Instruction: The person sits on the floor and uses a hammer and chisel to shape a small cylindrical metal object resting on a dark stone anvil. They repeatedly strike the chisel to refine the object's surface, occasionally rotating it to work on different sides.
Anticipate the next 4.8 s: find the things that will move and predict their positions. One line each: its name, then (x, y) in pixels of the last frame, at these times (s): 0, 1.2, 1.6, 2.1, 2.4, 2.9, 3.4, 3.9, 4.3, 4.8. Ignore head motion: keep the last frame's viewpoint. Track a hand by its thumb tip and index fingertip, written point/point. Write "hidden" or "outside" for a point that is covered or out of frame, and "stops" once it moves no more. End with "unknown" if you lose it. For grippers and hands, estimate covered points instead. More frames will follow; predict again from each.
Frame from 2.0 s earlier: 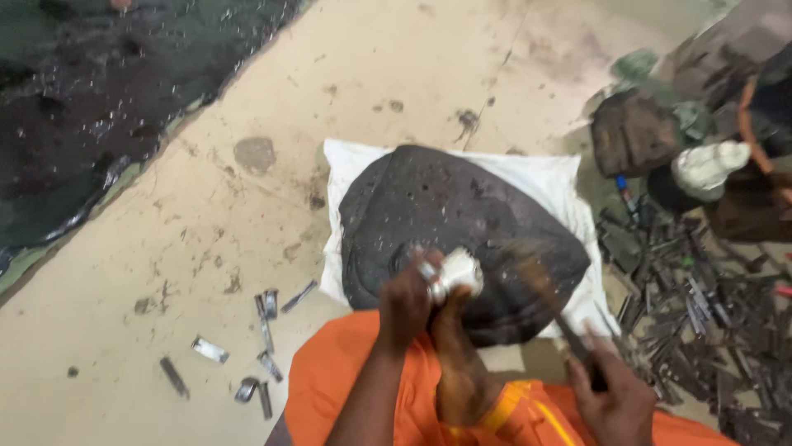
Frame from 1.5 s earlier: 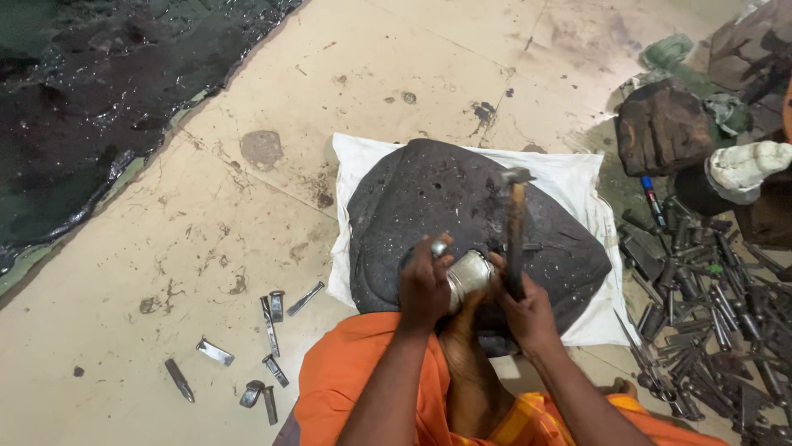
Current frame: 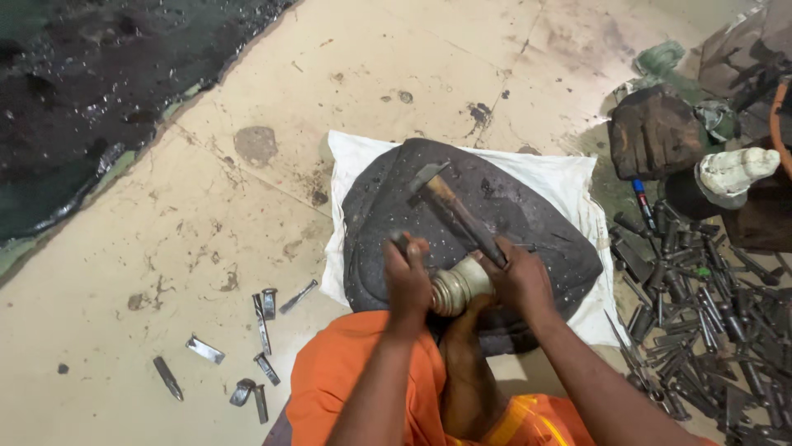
wooden-handled hammer: (464, 221) (608, 80) (714, 102) (746, 188) (765, 238) (553, 285) (745, 284) (543, 328) (560, 325) (605, 388)
short steel chisel: (403, 247) (455, 248) (461, 251) (465, 252) (467, 254) (471, 262) (475, 267) (476, 274) (480, 286) (472, 291)
ridged silver cylinder: (460, 285) (476, 280) stops
left hand: (413, 243)/(413, 234) (459, 253)/(455, 239) (461, 259)/(462, 245) (458, 255)/(465, 249) (465, 265)/(465, 256) (460, 271)/(479, 262) (467, 279)/(473, 271) (475, 280)/(476, 271) (479, 291)/(482, 278) (474, 301)/(486, 287)
right hand: (464, 246)/(480, 242) (594, 198)/(588, 170) (636, 211)/(632, 185) (614, 284)/(606, 284) (621, 294)/(615, 279) (600, 352)/(594, 316) (614, 380)/(614, 348) (588, 381)/(598, 338) (586, 388)/(593, 349) (582, 399)/(591, 367)

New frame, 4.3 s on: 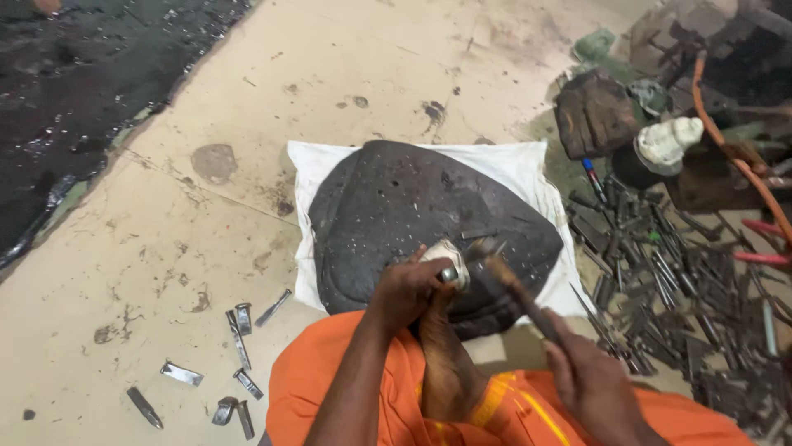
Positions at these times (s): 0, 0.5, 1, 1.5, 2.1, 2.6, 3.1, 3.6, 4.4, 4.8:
wooden-handled hammer: (525, 301) (572, 354) (551, 263) (474, 225) (490, 255) (504, 280) (590, 285) (517, 316) (446, 215) (450, 219)
short steel chisel: (447, 274) (440, 280) (398, 236) (422, 241) (429, 244) (435, 251) (438, 262) (438, 271) (394, 238) (386, 233)
left hand: (445, 279)/(447, 266) (443, 289)/(452, 275) (408, 231)/(407, 222) (425, 245)/(426, 235) (425, 260)/(422, 238) (429, 262)/(432, 259) (430, 277)/(438, 268) (445, 281)/(447, 271) (397, 239)/(400, 230) (395, 235)/(394, 220)
right hand: (554, 357)/(556, 319) (553, 368)/(558, 337) (556, 294)/(561, 251) (523, 201)/(538, 199) (605, 236)/(604, 206) (550, 319)/(544, 274) (576, 340)/(582, 311) (545, 349)/(558, 318) (439, 238)/(447, 232) (438, 244)/(445, 239)

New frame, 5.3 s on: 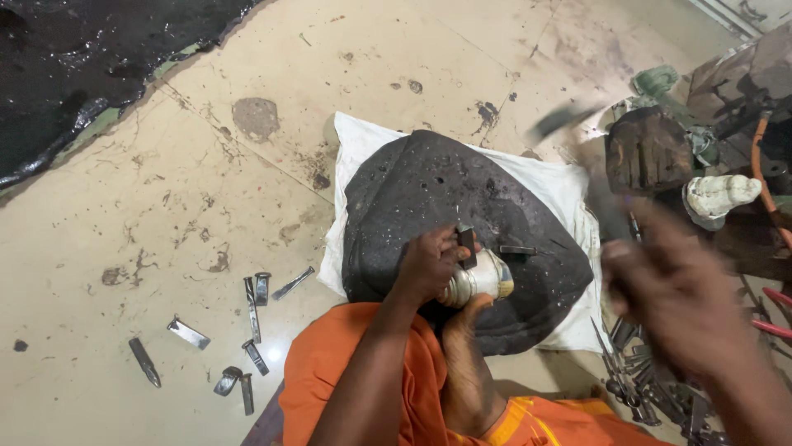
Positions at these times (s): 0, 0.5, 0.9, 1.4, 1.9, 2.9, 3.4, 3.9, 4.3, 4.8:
wooden-handled hammer: (606, 198) (791, 147) outside (556, 294) (672, 331) (603, 253) (748, 237) (558, 314) (569, 277) (494, 221)
short steel chisel: (467, 245) (464, 243) (470, 247) (477, 258) (482, 269) (463, 236) (478, 254) (484, 263) (441, 227) (442, 232)
left hand: (466, 253)/(470, 237) (458, 246)/(466, 237) (464, 250)/(472, 248) (475, 260)/(476, 245) (474, 278)/(484, 259) (461, 242)/(467, 228) (473, 268)/(483, 258) (478, 269)/(474, 260) (448, 228)/(449, 224) (448, 235)/(447, 226)
right hand: (608, 255)/(607, 220) (623, 270)/(613, 240) (710, 282)/(685, 280) (588, 352)/(584, 306) (634, 384)/(662, 356) (634, 321)/(646, 271) (645, 347)/(653, 307) (601, 371)/(606, 332) (541, 299)/(542, 278) (484, 247)/(499, 247)

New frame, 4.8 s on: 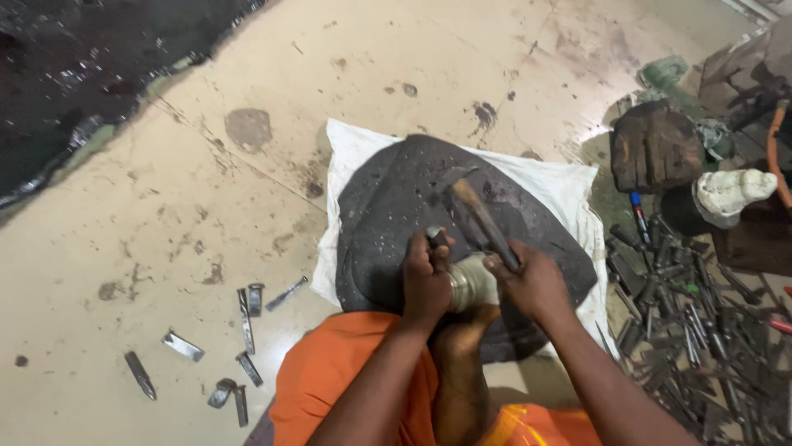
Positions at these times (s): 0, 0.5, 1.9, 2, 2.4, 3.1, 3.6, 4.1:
wooden-handled hammer: (488, 227) (513, 225) (700, 272) (735, 328) (599, 349) (551, 349) (526, 272) (504, 248)
short steel chisel: (436, 239) (443, 246) (471, 262) (472, 264) (476, 273) (475, 284) (442, 238) (427, 244)
left hand: (442, 242)/(441, 232) (449, 247)/(448, 238) (470, 278)/(467, 265) (468, 279)/(473, 255) (466, 290)/(479, 264) (471, 296)/(480, 284) (440, 250)/(450, 235) (434, 253)/(436, 242)
right hand: (477, 255)/(493, 254) (488, 251)/(501, 239) (673, 362)/(669, 338) (660, 352)/(655, 329) (592, 388)/(605, 348) (568, 397)/(578, 367) (493, 279)/(506, 273) (476, 270)/(496, 264)

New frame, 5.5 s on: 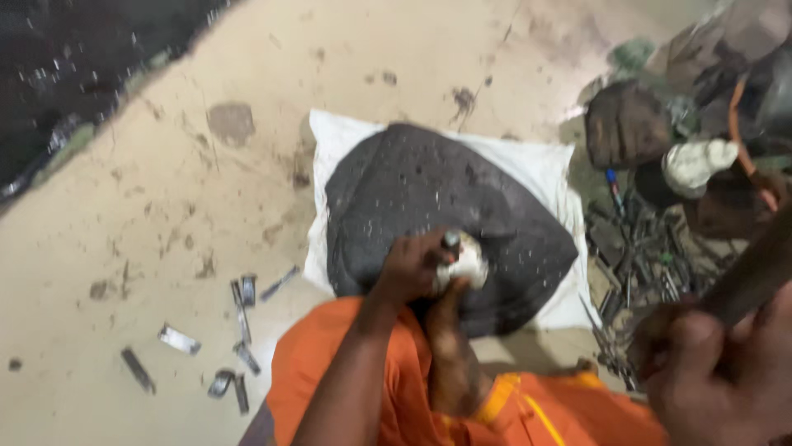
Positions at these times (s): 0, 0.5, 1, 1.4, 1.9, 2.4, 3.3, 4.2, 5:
wooden-handled hammer: (749, 273) (530, 293) (590, 373) (585, 293) (497, 218) (497, 214) (560, 260) (586, 316) (520, 331)
short steel chisel: (450, 245) (456, 256) (460, 265) (415, 232) (409, 216) (411, 231) (448, 243) (455, 261) (459, 280)
ridged silver cylinder: (462, 263) (462, 263) (462, 263) (462, 263) (453, 258) (446, 267) (463, 260) stops
left hand: (450, 249)/(451, 234) (451, 268)/(456, 258) (454, 271)/(464, 256) (416, 238)/(427, 222) (420, 225)/(421, 212) (416, 235)/(419, 220) (443, 249)/(450, 237) (448, 271)/(456, 251) (460, 286)/(463, 272)
right hand: (622, 321)/(641, 273) (549, 354)/(554, 305) (556, 376)/(581, 339) (543, 315)/(552, 298) (456, 237)/(484, 233) (472, 245)/(496, 238) (560, 306)/(566, 250) (583, 371)/(595, 336) (555, 385)/(567, 358)

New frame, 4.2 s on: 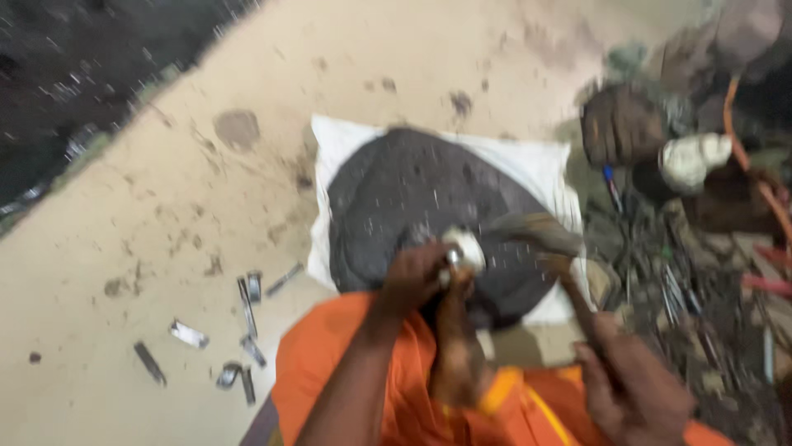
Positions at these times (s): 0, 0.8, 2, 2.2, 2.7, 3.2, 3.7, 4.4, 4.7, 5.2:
wooden-handled hammer: (579, 304) (518, 323) (451, 205) (448, 206) (520, 235) (539, 227) (555, 305) (524, 307) (517, 326) (590, 328)
short steel chisel: (453, 256) (457, 274) (412, 226) (406, 224) (423, 236) (436, 244) (442, 253) (447, 267) (448, 277) (395, 236)
ridged silver cylinder: (462, 255) (462, 255) (446, 263) (441, 265) (449, 256) stops
left hand: (447, 266)/(453, 247) (458, 280)/(460, 266) (419, 229)/(423, 217) (412, 226)/(412, 219) (427, 246)/(433, 234) (430, 247)/(439, 232) (439, 256)/(445, 239) (440, 267)/(452, 253) (455, 284)/(455, 264) (407, 244)/(414, 230)
right hand: (579, 357)/(588, 322) (554, 375)/(564, 347) (444, 226)/(458, 210) (443, 230)/(456, 216) (544, 277)/(539, 228) (567, 290)/(565, 237) (548, 338)/(544, 285) (562, 364)/(557, 323) (552, 369)/(553, 337) (562, 348)/(589, 314)

